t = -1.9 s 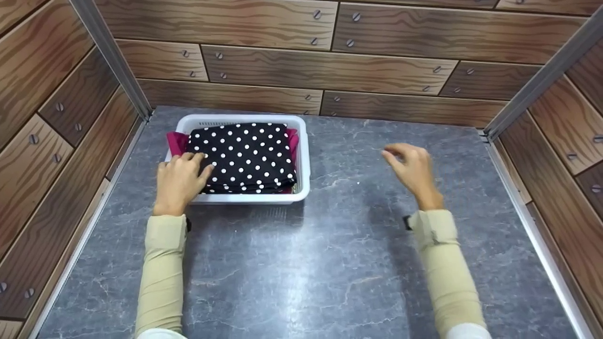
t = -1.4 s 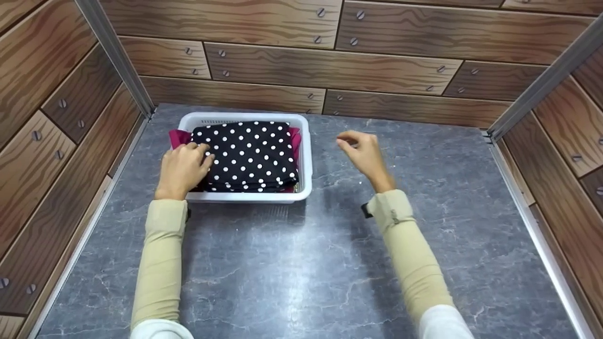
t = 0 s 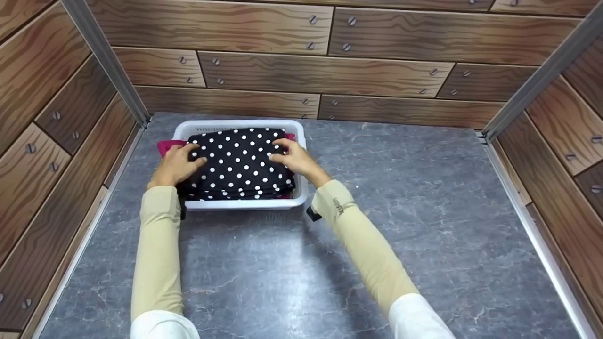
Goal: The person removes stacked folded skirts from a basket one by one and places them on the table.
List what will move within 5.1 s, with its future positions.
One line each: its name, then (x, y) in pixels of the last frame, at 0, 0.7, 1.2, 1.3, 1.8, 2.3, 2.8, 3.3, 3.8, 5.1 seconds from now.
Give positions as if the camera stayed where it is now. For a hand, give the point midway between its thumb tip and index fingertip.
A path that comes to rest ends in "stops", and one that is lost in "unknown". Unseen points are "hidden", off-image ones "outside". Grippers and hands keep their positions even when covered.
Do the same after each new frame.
black polka-dot skirt: (238, 164) (238, 163) (235, 163) (236, 164) (235, 165) (236, 164) (235, 163) (238, 164) (239, 164) (261, 152)
left hand: (215, 156) (216, 159) (214, 164) (214, 165) (212, 168) (214, 172) (213, 172) (222, 171) (222, 168) (236, 155)
right hand: (282, 155) (280, 162) (278, 165) (278, 167) (271, 171) (276, 171) (276, 167) (277, 167) (277, 168) (305, 154)

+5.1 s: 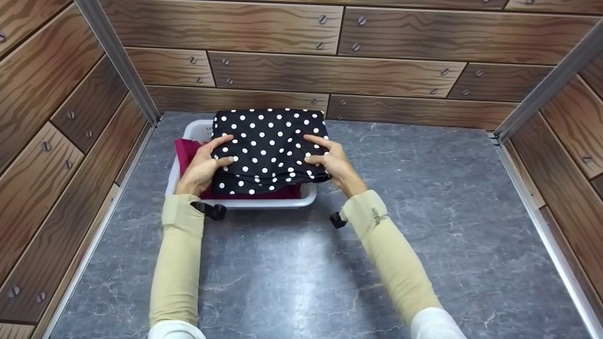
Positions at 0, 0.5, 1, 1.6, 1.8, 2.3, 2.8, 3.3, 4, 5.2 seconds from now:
black polka-dot skirt: (269, 152) (294, 151) (318, 153) (344, 155) (352, 158) (370, 160) (372, 164) (375, 165) (374, 173) (372, 174)
left hand: (245, 154) (268, 153) (291, 153) (315, 154) (324, 156) (341, 158) (347, 162) (351, 163) (348, 158) (271, 153)
right hand: (314, 154) (337, 156) (359, 161) (382, 166) (391, 168) (407, 170) (408, 173) (413, 173) (423, 169) (327, 150)

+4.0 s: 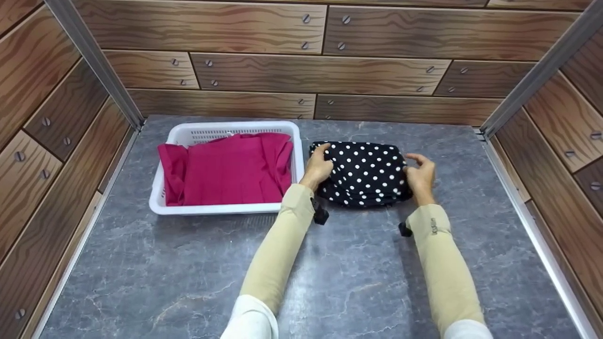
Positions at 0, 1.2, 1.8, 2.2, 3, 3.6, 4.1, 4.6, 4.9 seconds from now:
left hand: (336, 159) (257, 156) (215, 163) (199, 164) (199, 170) (204, 172) stops
right hand: (411, 167) (314, 151) (283, 165) (278, 169) (283, 176) (273, 182) (277, 180) (272, 179) (277, 172)

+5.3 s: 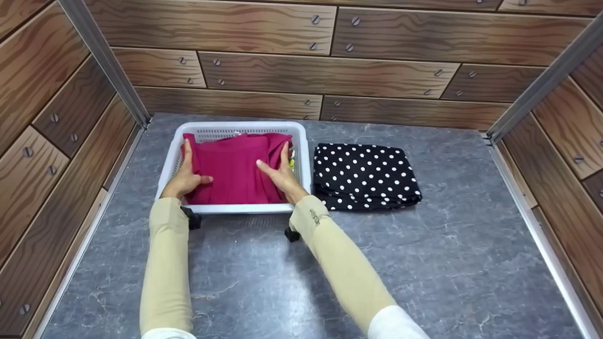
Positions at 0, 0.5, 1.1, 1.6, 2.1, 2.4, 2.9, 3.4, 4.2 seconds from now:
magenta skirt: (235, 170) (234, 170) (234, 171) (233, 169) (232, 165) (233, 158) (247, 148) (276, 144) (324, 154)
left hand: (211, 165) (221, 173) (224, 187) (222, 179) (221, 172) (219, 167) (233, 159) (260, 156) (302, 165)
right hand: (284, 156) (268, 177) (269, 186) (270, 181) (271, 172) (273, 165) (291, 157) (321, 158) (366, 171)

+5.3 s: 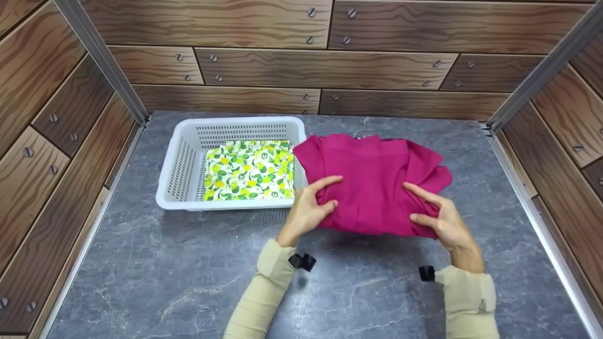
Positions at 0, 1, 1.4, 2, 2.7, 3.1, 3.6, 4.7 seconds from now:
black polka-dot skirt: hidden (365, 161) (365, 148) (366, 135) stops
magenta skirt: (371, 185) (372, 227) (370, 210) (368, 194) (368, 194) (369, 195) stops
left hand: (346, 195) (349, 235) (345, 218) (346, 205) (346, 206) (343, 210) (327, 203) (247, 151)
right hand: (413, 206) (408, 243) (405, 226) (406, 209) (406, 210) (418, 203) (379, 174) (289, 154)

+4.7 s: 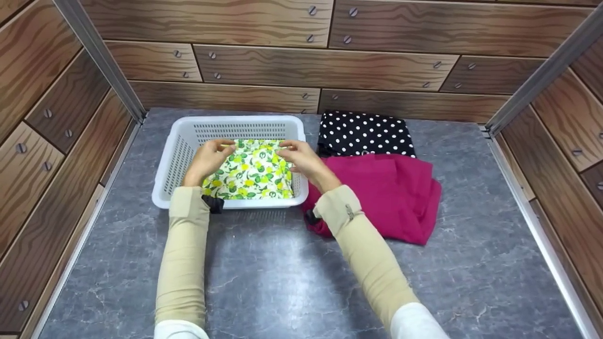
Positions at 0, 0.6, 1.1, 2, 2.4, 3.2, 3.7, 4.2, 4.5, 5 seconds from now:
lemon-print skirt: (248, 169) (248, 169) (246, 170) (243, 171) (242, 170) (245, 174) (244, 170) (256, 154) (265, 148) (283, 151)
left hand: (245, 151) (236, 148) (224, 154) (221, 168) (223, 170) (231, 176) (230, 166) (236, 151) (244, 148) (263, 151)
right hand: (287, 154) (279, 152) (281, 153) (277, 171) (272, 177) (274, 179) (277, 168) (291, 156) (303, 151) (324, 154)

